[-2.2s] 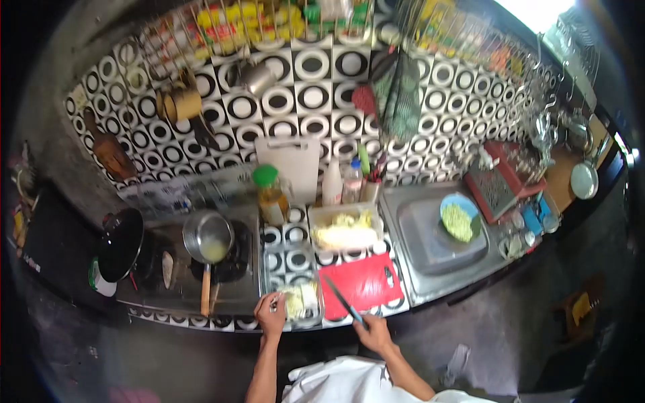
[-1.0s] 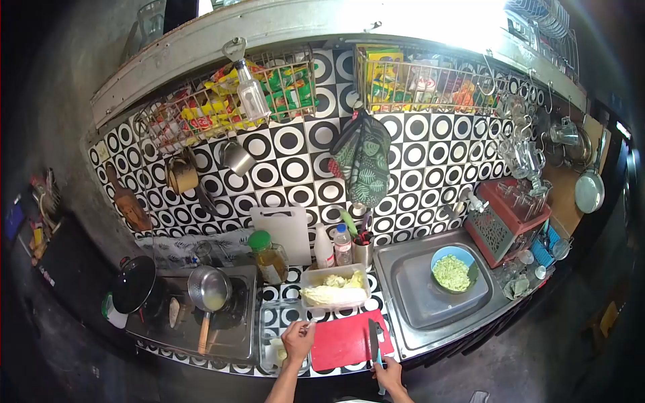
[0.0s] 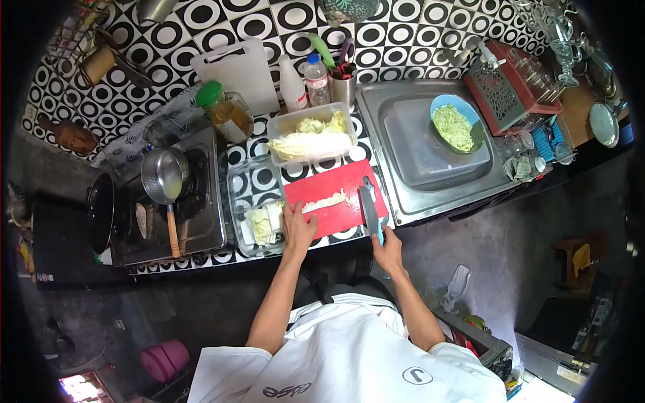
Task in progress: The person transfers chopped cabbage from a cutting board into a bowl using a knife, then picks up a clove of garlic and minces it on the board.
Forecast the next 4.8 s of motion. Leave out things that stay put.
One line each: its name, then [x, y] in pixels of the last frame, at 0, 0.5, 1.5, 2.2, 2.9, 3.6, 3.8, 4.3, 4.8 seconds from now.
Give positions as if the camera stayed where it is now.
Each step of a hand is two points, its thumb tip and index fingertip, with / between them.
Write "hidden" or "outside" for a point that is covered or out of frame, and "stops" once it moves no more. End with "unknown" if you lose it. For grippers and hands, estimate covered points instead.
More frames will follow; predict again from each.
kitchen knife with light blue handle: [371, 216] [356, 207] [343, 196] [346, 195] [341, 196] [342, 193] [341, 197] [340, 198] [344, 204]
left hand: [312, 217]/[301, 202] [342, 206]/[343, 197] [341, 204]/[338, 199] [337, 205]/[340, 201] [339, 204]/[338, 202] stops
right hand: [375, 234]/[380, 227] [364, 230]/[369, 216] [355, 229]/[354, 208] [360, 224]/[362, 202] [352, 234]/[353, 209] [354, 227]/[357, 204] [352, 232]/[354, 207] [353, 232]/[353, 211] [356, 240]/[357, 216]

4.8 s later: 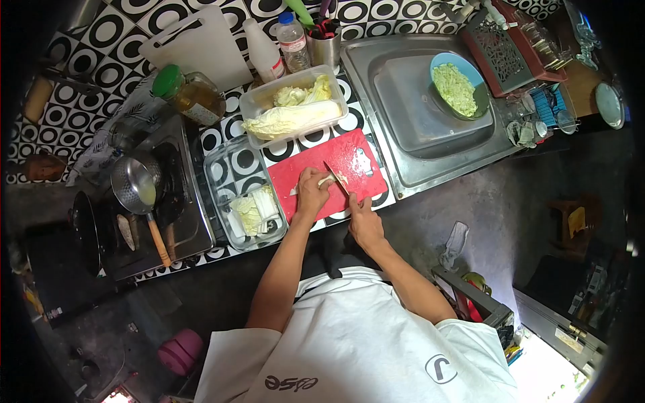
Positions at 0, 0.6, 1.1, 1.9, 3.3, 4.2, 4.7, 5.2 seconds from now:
kitchen knife with light blue handle: [338, 180] [336, 172] [336, 181] [339, 178] [330, 176] [330, 180] [323, 172] [327, 179]
right hand: [355, 220]/[354, 193] [354, 206]/[354, 180] [354, 217]/[353, 193] [355, 213]/[353, 190] [347, 216]/[347, 187] [346, 218]/[344, 193] [340, 212]/[342, 184] [343, 223]/[342, 193]

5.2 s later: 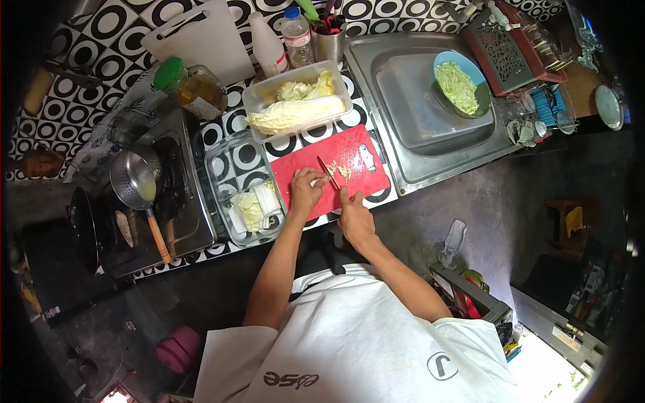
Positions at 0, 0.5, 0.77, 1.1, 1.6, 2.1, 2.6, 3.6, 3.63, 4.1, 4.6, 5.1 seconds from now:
kitchen knife with light blue handle: [331, 174] [328, 171] [334, 175] [328, 175] [322, 166] [331, 170] [328, 171] [323, 162] [323, 162] [323, 168] [328, 173] [321, 168]
right hand: [346, 218]/[345, 188] [343, 211]/[343, 185] [352, 212]/[349, 187] [344, 215]/[341, 187] [339, 208]/[337, 180] [345, 210]/[345, 182] [342, 209]/[341, 181] [339, 205]/[340, 172] [338, 205]/[340, 171] [340, 208]/[340, 181] [342, 213]/[343, 186] [338, 202]/[337, 178]

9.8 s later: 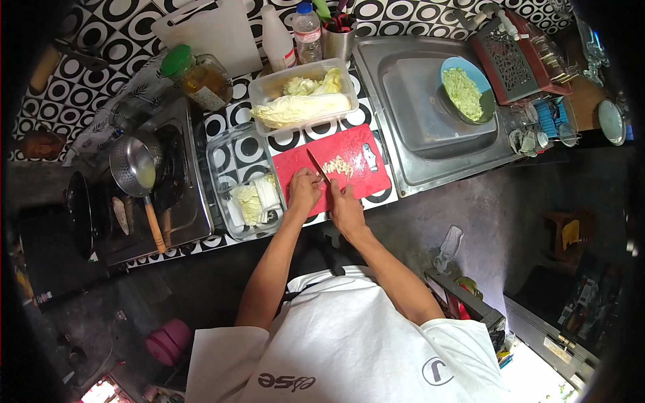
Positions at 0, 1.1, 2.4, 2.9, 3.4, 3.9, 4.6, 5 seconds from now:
kitchen knife with light blue handle: [319, 168] [321, 173] [323, 179] [317, 171] [319, 178] [321, 177] [329, 189] [337, 195]
right hand: [336, 207]/[335, 182] [336, 214]/[336, 186] [340, 218]/[338, 192] [332, 209]/[334, 182] [340, 217]/[337, 188] [340, 215]/[337, 188] [343, 214]/[345, 204] [352, 218]/[359, 220]

